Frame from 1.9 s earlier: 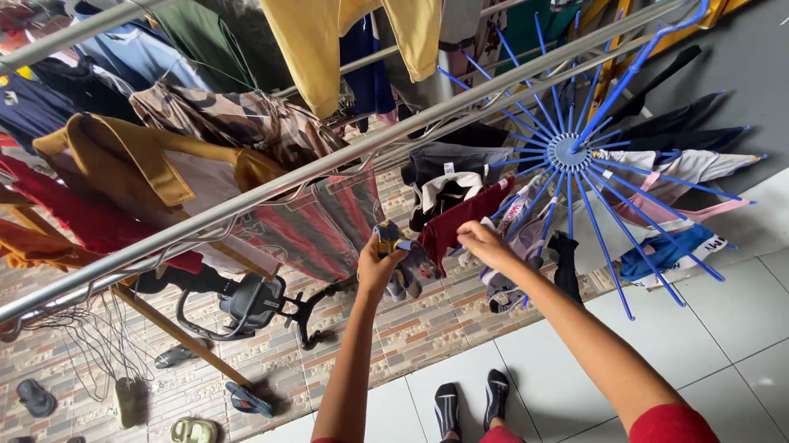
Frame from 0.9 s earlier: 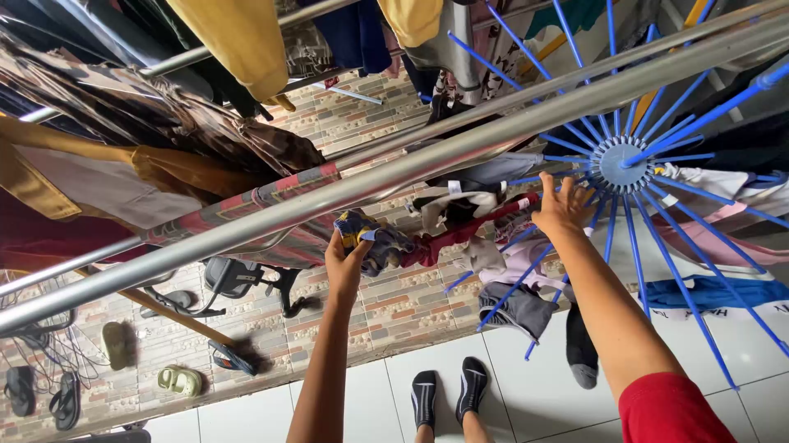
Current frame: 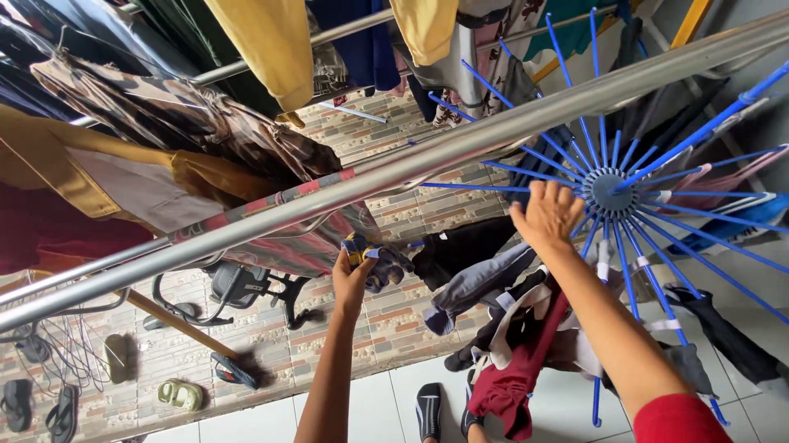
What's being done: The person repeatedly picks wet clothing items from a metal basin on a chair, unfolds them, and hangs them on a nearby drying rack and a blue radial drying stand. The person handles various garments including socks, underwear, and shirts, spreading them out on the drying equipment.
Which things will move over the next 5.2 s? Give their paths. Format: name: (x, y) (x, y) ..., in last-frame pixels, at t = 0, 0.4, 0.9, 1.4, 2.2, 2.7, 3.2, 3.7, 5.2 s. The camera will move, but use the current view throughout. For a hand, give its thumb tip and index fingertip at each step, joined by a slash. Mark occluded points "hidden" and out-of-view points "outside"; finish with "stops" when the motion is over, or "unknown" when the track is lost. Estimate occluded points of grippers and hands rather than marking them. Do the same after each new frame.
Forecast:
navy underwear with yellow print: (374, 261) (374, 266) (398, 266) (413, 266) (385, 259) (406, 253) (482, 232) (467, 224) (472, 194)
blue radial drying hanger: (609, 192) (600, 181) (601, 178) (596, 178) (592, 179) (599, 174) stops
left hand: (380, 257)/(368, 245) (381, 266)/(369, 252) (409, 265)/(396, 255) (428, 268)/(412, 258) (382, 252)/(376, 246) (371, 249)/(375, 250) (432, 250)/(426, 242) (416, 251)/(394, 238) (398, 438)/(381, 417)
right hand: (518, 208)/(534, 192) (494, 231)/(505, 207) (500, 239)/(511, 218) (481, 244)/(478, 221) (418, 241)/(426, 249) (462, 233)/(468, 231) (546, 196)/(554, 200) (541, 213)/(545, 211) (530, 336)/(525, 329)

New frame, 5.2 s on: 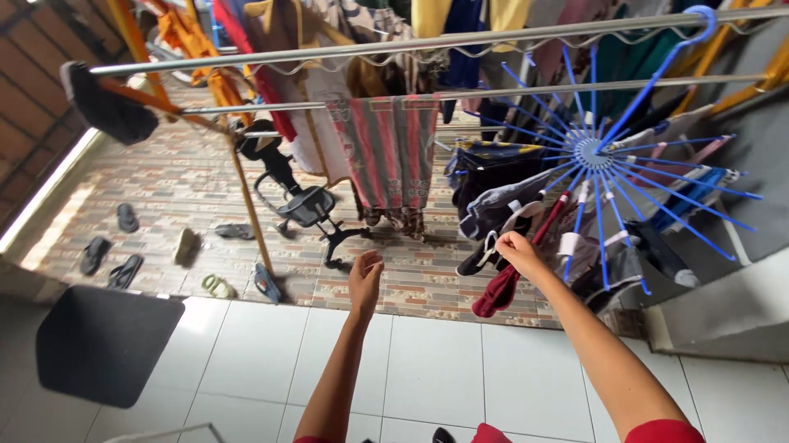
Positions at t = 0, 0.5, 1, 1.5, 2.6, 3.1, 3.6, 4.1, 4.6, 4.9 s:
grey-purple undergarment: hidden outside outside outside outside outside outside outside outside (90, 413)
left hand: (382, 263)/(376, 251) (240, 409)/(228, 395) outside outside outside outside outside outside outside outside
right hand: (496, 246)/(496, 244) (350, 313)/(351, 307) outside outside outside outside outside outside outside outside

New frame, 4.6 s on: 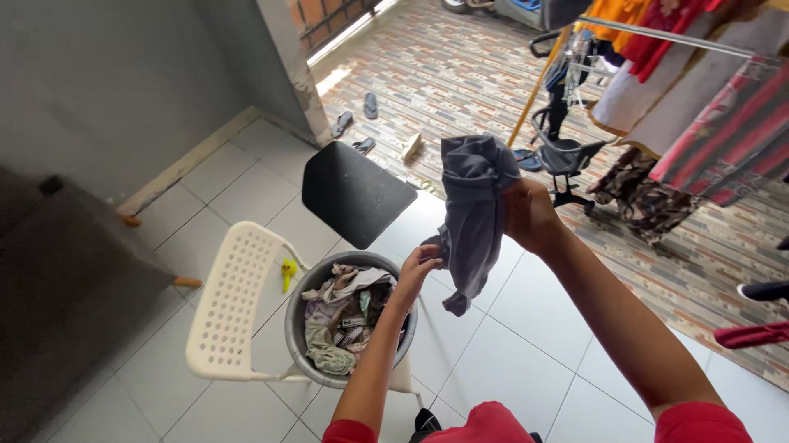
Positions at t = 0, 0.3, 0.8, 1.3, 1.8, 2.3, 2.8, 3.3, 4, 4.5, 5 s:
grey-purple undergarment: (472, 215) (580, 197) (710, 255) (724, 300) (743, 260) outside outside outside outside outside outside
left hand: (442, 258)/(438, 246) (564, 284)/(553, 270) (673, 227)/(668, 230) (733, 238)/(722, 244) (737, 224)/(726, 230) (719, 232)/(696, 241) (760, 230)/(742, 241) (745, 251)/(726, 257) outside outside outside
right hand: (500, 188)/(488, 184) (631, 155)/(624, 148) (761, 232)/(778, 208) (768, 269)/(766, 257) (769, 263)/(776, 248) outside outside outside outside outside outside

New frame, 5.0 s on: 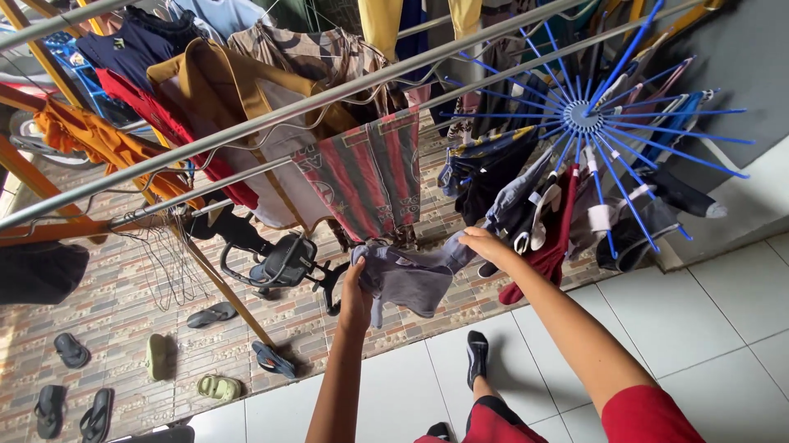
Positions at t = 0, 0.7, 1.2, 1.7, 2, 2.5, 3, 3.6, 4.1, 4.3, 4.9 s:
grey-purple undergarment: (411, 276) (374, 136) (350, 95) (367, 108) (388, 121) (422, 133) (412, 118) (412, 118) hidden hidden hidden
left hand: (367, 259)/(368, 249) (347, 190)/(342, 185) (341, 163)/(341, 159) (349, 166)/(349, 163) (376, 165)/(377, 166) (400, 170)/(400, 171) (369, 187)/(369, 185) (328, 219)/(326, 215) (255, 353)/(248, 350) outside outside
right hand: (456, 237)/(459, 234) (417, 141)/(418, 143) (403, 115)/(408, 118) (432, 128)/(438, 143) (467, 141)/(466, 145) (497, 145)/(501, 149) (455, 149)/(462, 150) (379, 181)/(380, 183) (297, 264)/(298, 263) (253, 330)/(255, 326) outside

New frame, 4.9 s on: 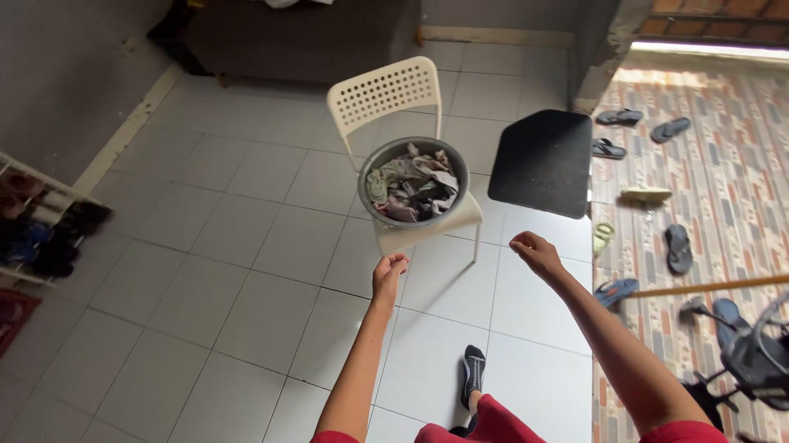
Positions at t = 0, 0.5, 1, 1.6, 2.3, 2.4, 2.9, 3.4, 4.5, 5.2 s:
brown briefs with lettered waistband: hidden hidden (396, 193) (396, 193) (396, 193) (396, 193) (398, 156) (396, 186) (393, 123) (425, 18)
pale pink garment: (438, 177) (438, 177) (438, 177) (438, 177) (438, 177) (438, 177) (400, 136) (410, 164) (430, 193) (430, 193)
left hand: (405, 263)/(403, 257) (381, 219)/(380, 217) (369, 194)/(369, 195) (367, 170)/(367, 171) (369, 156)/(367, 155) (367, 154)/(366, 154) (367, 150)/(367, 156) (371, 172)/(371, 173) (372, 91)/(367, 92) (366, 64)/(358, 45)
right hand: (511, 246)/(512, 244) (452, 195)/(452, 197) (436, 180)/(437, 184) (402, 176)/(404, 168) (392, 150)/(388, 146) (397, 158)/(393, 150) (388, 124)/(395, 114) (399, 153)/(399, 151) (406, 93)/(408, 101) (457, 32)/(459, 18)

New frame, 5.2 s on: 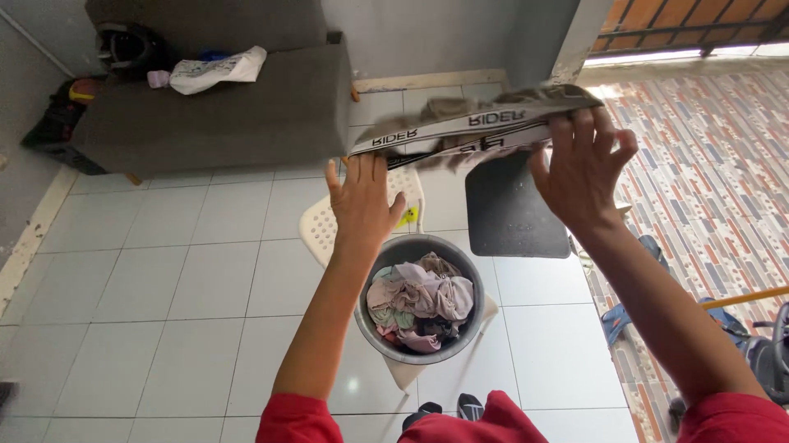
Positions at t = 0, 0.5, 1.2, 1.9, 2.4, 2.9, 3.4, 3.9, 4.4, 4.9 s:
brown briefs with lettered waistband: (469, 129) (454, 281) (457, 259) (549, 178) (566, 270) (675, 420) outside outside outside outside
left hand: (401, 206)/(385, 179) (411, 242)/(407, 244) (429, 191)/(446, 187) (441, 205)/(454, 185) (500, 241)/(513, 225) (673, 371)/(692, 362) outside outside outside outside
right hand: (538, 159)/(546, 144) (524, 250)/(530, 238) (462, 300)/(457, 294) (582, 257)/(603, 233) (616, 314)/(639, 308) outside outside outside outside unknown

